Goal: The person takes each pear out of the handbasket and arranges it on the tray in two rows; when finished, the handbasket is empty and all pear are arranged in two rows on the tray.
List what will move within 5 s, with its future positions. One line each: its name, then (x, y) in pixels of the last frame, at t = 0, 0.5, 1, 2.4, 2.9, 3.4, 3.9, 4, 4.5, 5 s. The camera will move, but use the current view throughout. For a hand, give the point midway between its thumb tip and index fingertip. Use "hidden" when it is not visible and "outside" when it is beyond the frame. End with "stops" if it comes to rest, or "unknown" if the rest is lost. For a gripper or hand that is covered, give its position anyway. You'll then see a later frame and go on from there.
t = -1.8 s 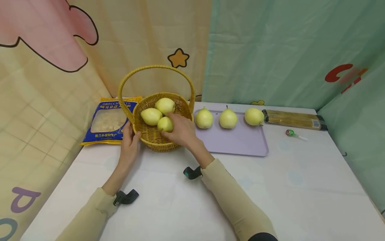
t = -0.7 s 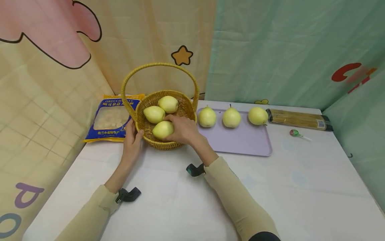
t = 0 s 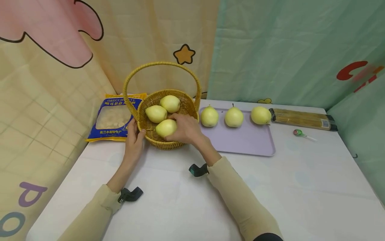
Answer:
yellow-green pear: (167, 128) (168, 123) (176, 121) (211, 136) (211, 137) (206, 137) (204, 137) (204, 137) (206, 138) (207, 138)
right hand: (165, 128) (167, 123) (173, 121) (208, 137) (209, 135) (207, 138) (207, 141) (207, 140) (212, 133) (212, 124)

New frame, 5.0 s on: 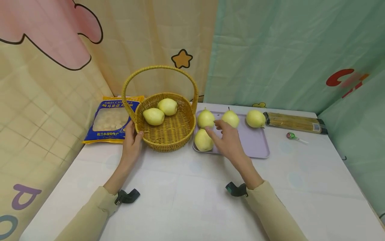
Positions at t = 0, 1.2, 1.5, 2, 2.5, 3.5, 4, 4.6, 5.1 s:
yellow-green pear: (153, 116) (153, 116) (153, 116) (154, 116) (154, 116) (150, 121) (149, 125) (150, 128) (151, 124)
right hand: (209, 126) (174, 116) (166, 114) (153, 109) (151, 110) (148, 120) (146, 125) (146, 128) (149, 124)

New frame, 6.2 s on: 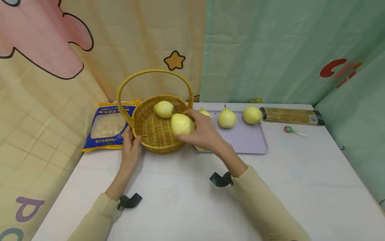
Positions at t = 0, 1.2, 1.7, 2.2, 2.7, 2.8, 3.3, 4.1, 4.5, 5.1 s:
yellow-green pear: (182, 125) (225, 136) (228, 139) stops
right hand: (178, 126) (222, 136) (226, 139) (225, 139) (226, 137) stops

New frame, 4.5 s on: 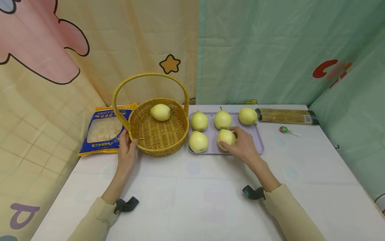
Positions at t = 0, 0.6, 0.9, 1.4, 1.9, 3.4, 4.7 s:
right hand: (225, 137) (224, 137) (223, 136) (222, 131) (199, 126) (154, 110) (153, 113)

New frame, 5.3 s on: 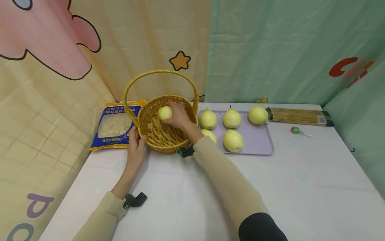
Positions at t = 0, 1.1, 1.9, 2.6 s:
yellow-green pear: (166, 114) (176, 116) (208, 118) (256, 124)
right hand: (161, 113) (172, 114) (205, 117) (252, 123)

